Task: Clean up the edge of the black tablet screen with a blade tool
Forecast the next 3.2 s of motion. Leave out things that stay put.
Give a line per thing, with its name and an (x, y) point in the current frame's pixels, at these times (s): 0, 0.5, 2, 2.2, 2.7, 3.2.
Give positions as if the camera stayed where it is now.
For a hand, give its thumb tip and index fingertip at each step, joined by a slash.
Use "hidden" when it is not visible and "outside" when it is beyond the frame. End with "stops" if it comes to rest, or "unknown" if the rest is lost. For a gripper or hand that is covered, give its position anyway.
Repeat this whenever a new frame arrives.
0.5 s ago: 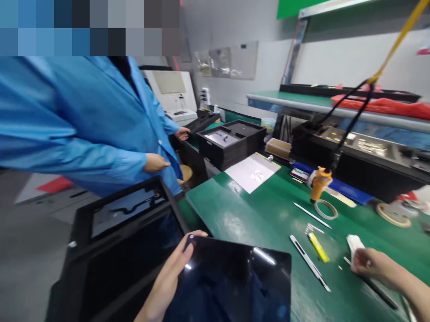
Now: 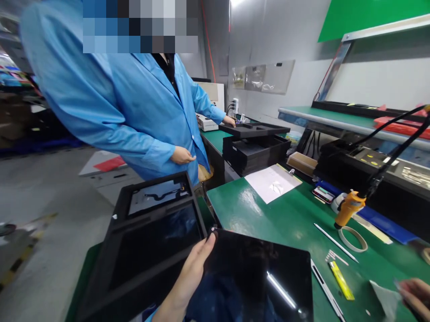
black tablet screen: (252, 284) (282, 291) outside outside outside outside
black-handled blade tool: (364, 309) (332, 287) (312, 303) (314, 304) (314, 316) outside
left hand: (217, 229)/(229, 233) (256, 250)/(264, 243) (277, 301)/(297, 285) (276, 303)/(298, 289) (274, 302)/(293, 289) (275, 305)/(289, 283)

